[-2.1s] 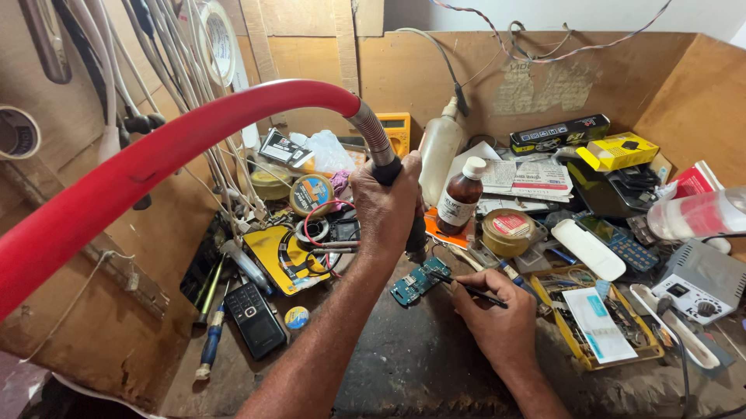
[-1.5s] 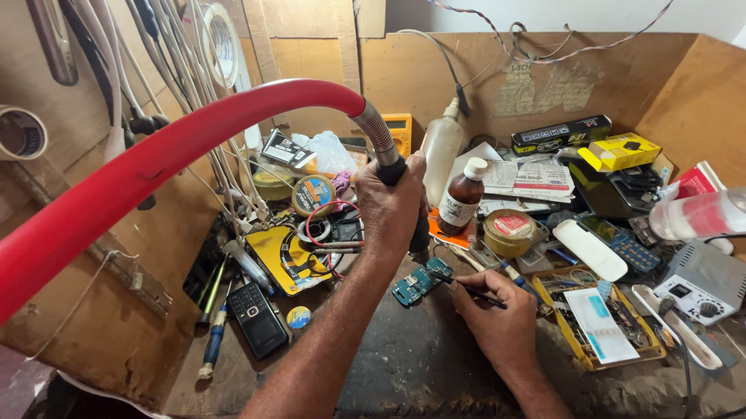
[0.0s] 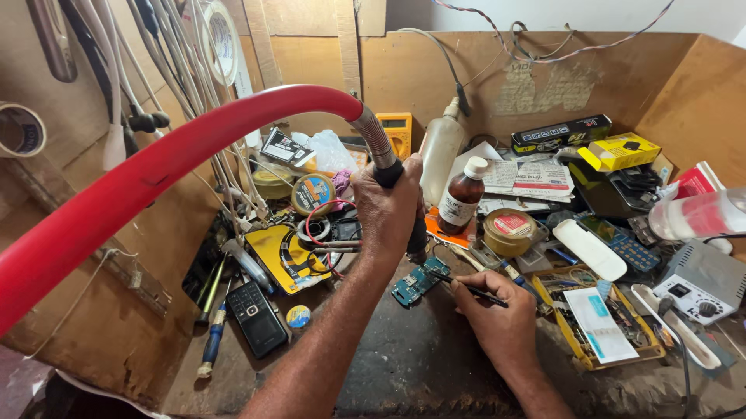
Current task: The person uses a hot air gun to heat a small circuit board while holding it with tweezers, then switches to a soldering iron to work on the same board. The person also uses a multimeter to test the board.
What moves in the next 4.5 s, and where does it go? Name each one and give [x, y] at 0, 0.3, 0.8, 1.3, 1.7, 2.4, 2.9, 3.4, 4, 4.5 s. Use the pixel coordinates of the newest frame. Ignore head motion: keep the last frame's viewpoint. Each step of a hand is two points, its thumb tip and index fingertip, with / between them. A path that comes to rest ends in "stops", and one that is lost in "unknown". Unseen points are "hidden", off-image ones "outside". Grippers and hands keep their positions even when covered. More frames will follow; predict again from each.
hot air gun with red hose: [388, 173] [388, 174] [388, 174] [393, 173] [408, 176] [403, 177] [408, 175] [416, 174] [405, 174] [398, 175]
black tweezers: [471, 290] [471, 288] [473, 288] [486, 285] [493, 285] [492, 286] [492, 286] [492, 286] [491, 287] [477, 296]
left hand: [417, 158]/[418, 187] [416, 159]/[419, 189] [416, 158]/[419, 188] [421, 158]/[420, 185] [437, 161]/[432, 191] [432, 163]/[429, 193] [439, 161]/[436, 189] [446, 160]/[442, 190] [436, 159]/[435, 189] [426, 158]/[423, 188]
right hand: [456, 285]/[455, 283] [455, 285]/[455, 284] [456, 284]/[456, 283] [472, 279]/[474, 276] [478, 278]/[479, 276] [478, 277]/[480, 278] [476, 277]/[478, 276] [476, 278]/[478, 277] [475, 280]/[475, 278] [459, 291]/[465, 288]

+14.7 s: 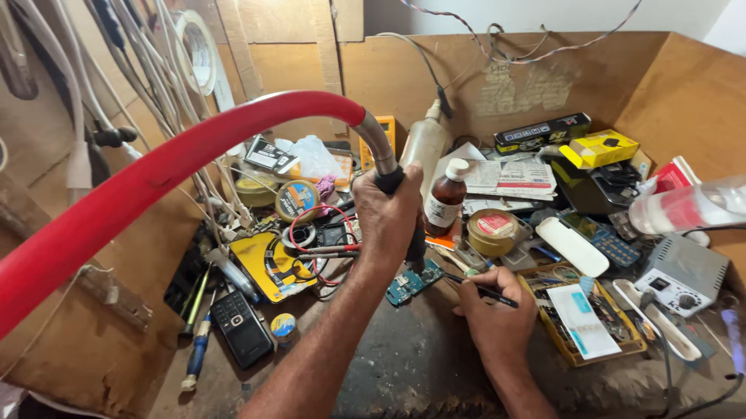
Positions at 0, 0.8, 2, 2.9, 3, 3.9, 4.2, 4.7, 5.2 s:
hot air gun with red hose: [389, 179] [395, 176] [402, 177] [400, 173] [402, 171] [394, 173] [388, 175] stops
left hand: [419, 165]/[418, 197] [422, 160]/[421, 189] [428, 162]/[429, 191] [428, 159]/[432, 188] [431, 158]/[430, 185] [422, 158]/[423, 189] [415, 159]/[415, 189] stops

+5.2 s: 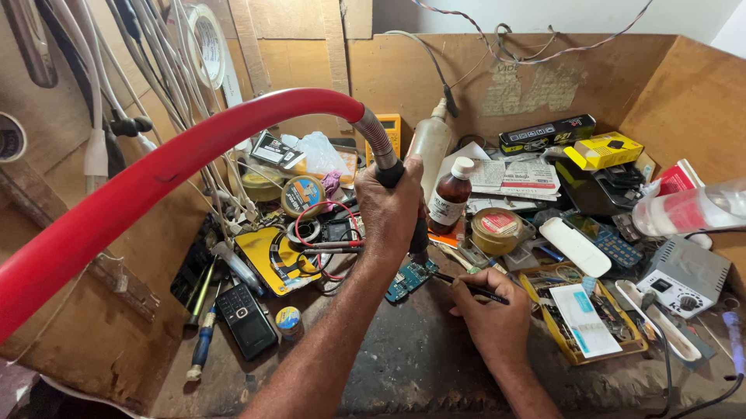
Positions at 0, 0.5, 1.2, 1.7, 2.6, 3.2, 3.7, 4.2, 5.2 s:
hot air gun with red hose: [389, 173] [390, 174] [397, 174] [401, 173] [391, 175] [396, 178] [407, 178] [403, 176] [386, 177]
left hand: [416, 159]/[420, 189] [419, 158]/[420, 189] [426, 159]/[424, 188] [425, 157]/[425, 184] [421, 159]/[418, 189] [422, 164]/[421, 190] [432, 159]/[430, 189] [428, 158]/[422, 189] [417, 167]/[418, 194]

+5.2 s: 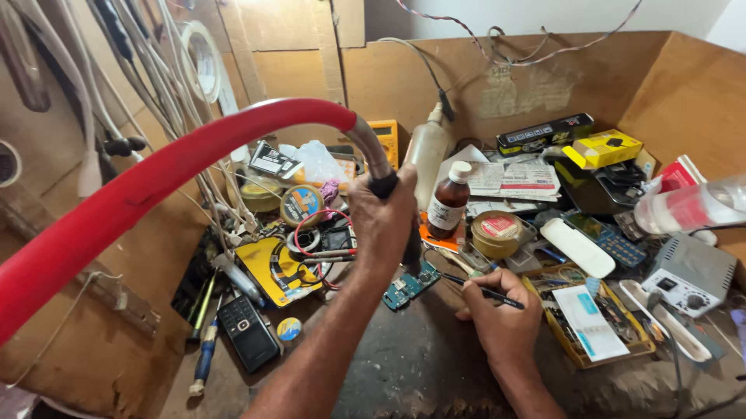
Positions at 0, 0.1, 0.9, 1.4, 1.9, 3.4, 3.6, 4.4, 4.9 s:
hot air gun with red hose: [384, 184] [398, 188] [396, 187] [400, 183] [399, 182] [382, 186] [382, 187] [389, 184] [398, 184]
right hand: [469, 284]/[470, 283] [469, 285]/[471, 284] [470, 283]/[471, 283] [470, 283]/[472, 283] [471, 282]/[472, 282] [456, 290]/[459, 283] [452, 286]/[453, 282] [464, 279]/[466, 275] [468, 283]/[468, 284]

